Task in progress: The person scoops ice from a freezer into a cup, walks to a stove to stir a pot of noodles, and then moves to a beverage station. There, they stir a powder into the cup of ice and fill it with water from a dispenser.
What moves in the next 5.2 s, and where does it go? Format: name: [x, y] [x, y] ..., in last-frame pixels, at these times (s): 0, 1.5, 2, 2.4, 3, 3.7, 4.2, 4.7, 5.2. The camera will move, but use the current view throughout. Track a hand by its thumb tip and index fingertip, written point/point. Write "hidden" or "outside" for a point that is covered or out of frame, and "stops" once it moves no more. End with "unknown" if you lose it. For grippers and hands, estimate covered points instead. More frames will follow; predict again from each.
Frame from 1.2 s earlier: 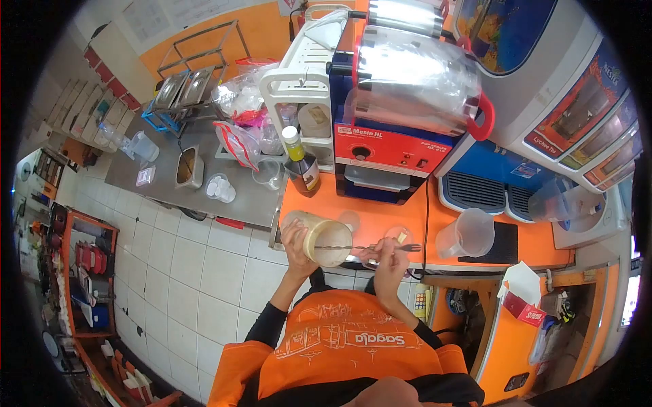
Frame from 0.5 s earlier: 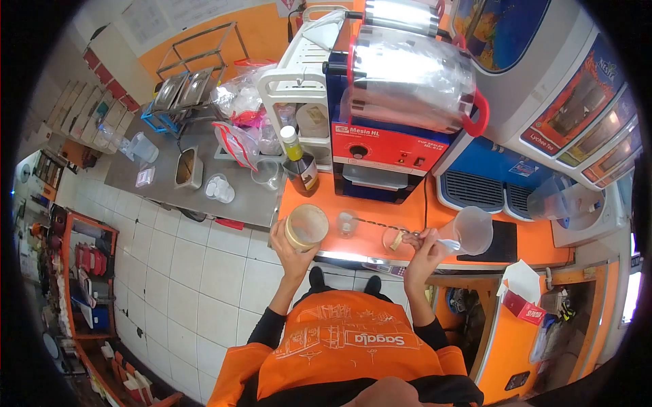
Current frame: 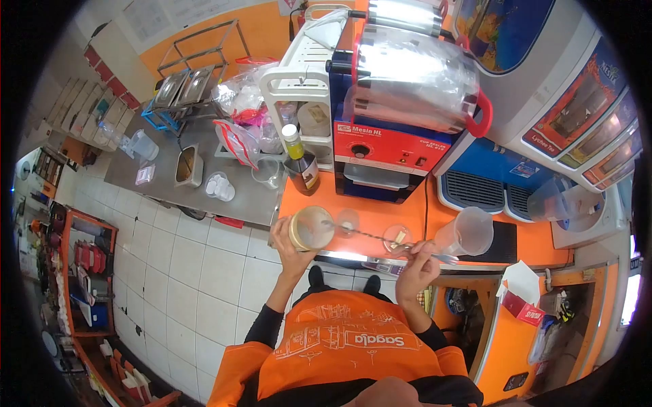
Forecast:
translucent plastic powder jar: [309, 230] [288, 227] [285, 229] [285, 230] [338, 290] [266, 264] [202, 201] [279, 78] hidden
round clear jar lid with label: [397, 239] [397, 239] [397, 239] [383, 258] [358, 288] [290, 263] [212, 195] [275, 70] hidden
long metal bar spoon: [385, 240] [378, 237] [367, 227] stops
left hand: [319, 240]/[288, 217] [307, 236]/[270, 219] [303, 238]/[266, 222] [304, 240]/[267, 223] [344, 310]/[341, 266] [294, 284]/[284, 246] [223, 215]/[201, 170] [290, 83]/[280, 74] [297, 106]/[303, 97]
right hand: [427, 246]/[408, 252] [385, 236]/[382, 237] [353, 229]/[364, 212] [371, 247]/[385, 217] [355, 299]/[361, 257] [283, 270]/[277, 256] [236, 223]/[254, 186] [283, 253]/[287, 238] [351, 263]/[379, 264]

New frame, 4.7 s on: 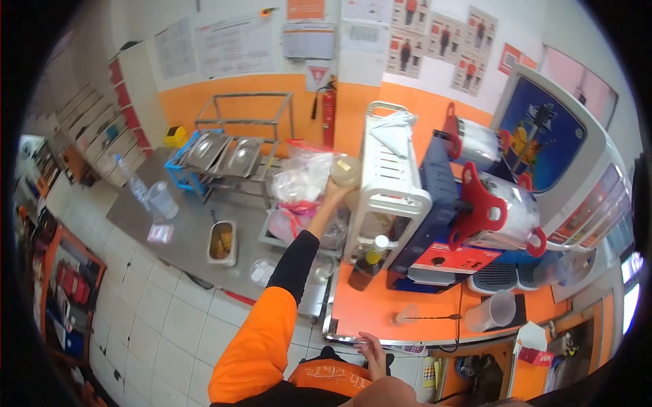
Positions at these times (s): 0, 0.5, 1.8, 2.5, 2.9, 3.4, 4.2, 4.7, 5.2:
long metal bar spoon: [431, 317] [431, 317] hidden [580, 261] [580, 256] stops
small clear cup: [406, 314] [406, 314] [551, 336] [572, 272] stops
left hand: [357, 183]/[342, 169] [354, 203]/[357, 194] [555, 339]/[560, 327] [576, 281]/[576, 271] stops
right hand: [361, 347]/[361, 333] [428, 349]/[453, 345] [576, 342]/[579, 336] [591, 268]/[593, 259] [589, 271]/[589, 262] stops

